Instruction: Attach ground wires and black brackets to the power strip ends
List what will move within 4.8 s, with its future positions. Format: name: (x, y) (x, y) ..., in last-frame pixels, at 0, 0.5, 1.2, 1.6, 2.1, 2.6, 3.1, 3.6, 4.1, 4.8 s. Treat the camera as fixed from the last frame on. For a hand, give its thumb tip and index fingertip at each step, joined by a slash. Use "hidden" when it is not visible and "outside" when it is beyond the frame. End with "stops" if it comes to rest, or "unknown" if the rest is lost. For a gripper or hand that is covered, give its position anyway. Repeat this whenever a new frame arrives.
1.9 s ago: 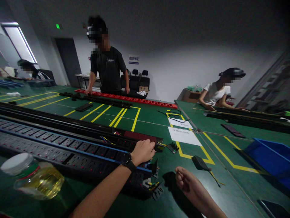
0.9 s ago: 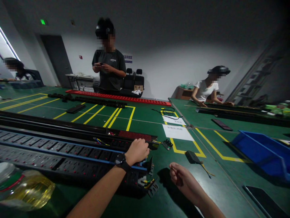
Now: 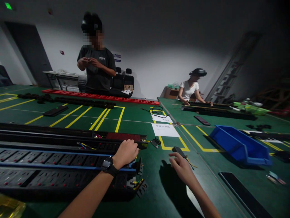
black box-shaped end bracket: (178, 151) (171, 152) (165, 155) (163, 156) (164, 156) (162, 156) (158, 162) (149, 158) (141, 158) (139, 163)
right hand: (168, 158)/(167, 157) (170, 158)/(170, 153) (169, 159)/(164, 154) (168, 160)/(163, 155) (168, 158)/(166, 154) (166, 157)/(166, 151) (162, 164)/(161, 164) (154, 159)/(151, 158) (145, 161)/(138, 149) (145, 163)/(138, 151)

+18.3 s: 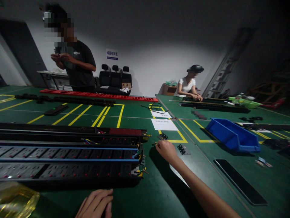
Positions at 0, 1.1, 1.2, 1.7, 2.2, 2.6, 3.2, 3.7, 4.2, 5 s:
black box-shaped end bracket: hidden (183, 164) (186, 166) (190, 169) stops
yellow-green ground wire: (155, 144) (173, 147) stops
black terminal block with gray plate: (142, 157) (142, 157) (142, 157) (142, 155) (141, 154) (141, 152) (142, 153) (144, 154) (141, 150) (141, 144)
yellow-green ground wire: (144, 171) (144, 171) (144, 171) (144, 169) (137, 168) (148, 176) (167, 190) stops
right hand: (159, 145)/(159, 149) (185, 165)/(184, 159) (187, 170)/(186, 162) (183, 164)/(182, 153) (140, 154)/(140, 155) (140, 151)/(140, 153) (152, 152)/(146, 150) (148, 158)/(146, 156) (144, 152)/(143, 154) (143, 145)/(140, 138)

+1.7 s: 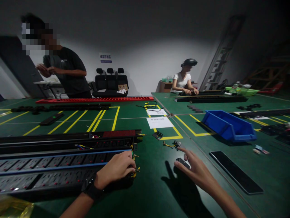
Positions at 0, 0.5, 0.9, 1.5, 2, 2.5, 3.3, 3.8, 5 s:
black terminal block with gray plate: (132, 156) (133, 155) (133, 153) (135, 154) (137, 154) (135, 151) (135, 144) (154, 141) (168, 152)
yellow-green ground wire: (137, 170) (130, 169) (140, 176) (161, 189) stops
yellow-green ground wire: hidden hidden hidden hidden (134, 155) (134, 155) (134, 155) (154, 153) (159, 148)
left hand: (136, 168)/(135, 172) (127, 171)/(128, 171) (137, 178)/(138, 179) (138, 152)/(136, 155) (131, 142)/(132, 144) (131, 143)/(132, 143) (129, 143)/(131, 144) (126, 142)/(127, 143) (161, 158)/(161, 156)
right hand: (176, 161)/(176, 149) (134, 155)/(134, 156) (134, 152)/(134, 153) (146, 152)/(140, 150) (143, 158)/(141, 156) (139, 152)/(138, 154) (136, 146)/(133, 139) (159, 142)/(156, 137) (174, 158)/(169, 154)

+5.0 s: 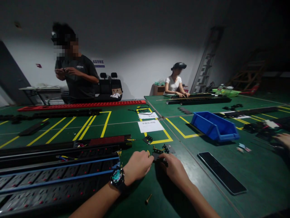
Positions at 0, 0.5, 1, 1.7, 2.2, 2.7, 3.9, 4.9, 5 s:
left hand: (150, 166)/(150, 163) (144, 212)/(150, 209) outside/(127, 217) outside outside outside outside outside outside
right hand: (164, 164)/(159, 160) (166, 165)/(163, 163) (175, 200)/(172, 193) (174, 200)/(173, 198) (175, 199)/(173, 197) stops

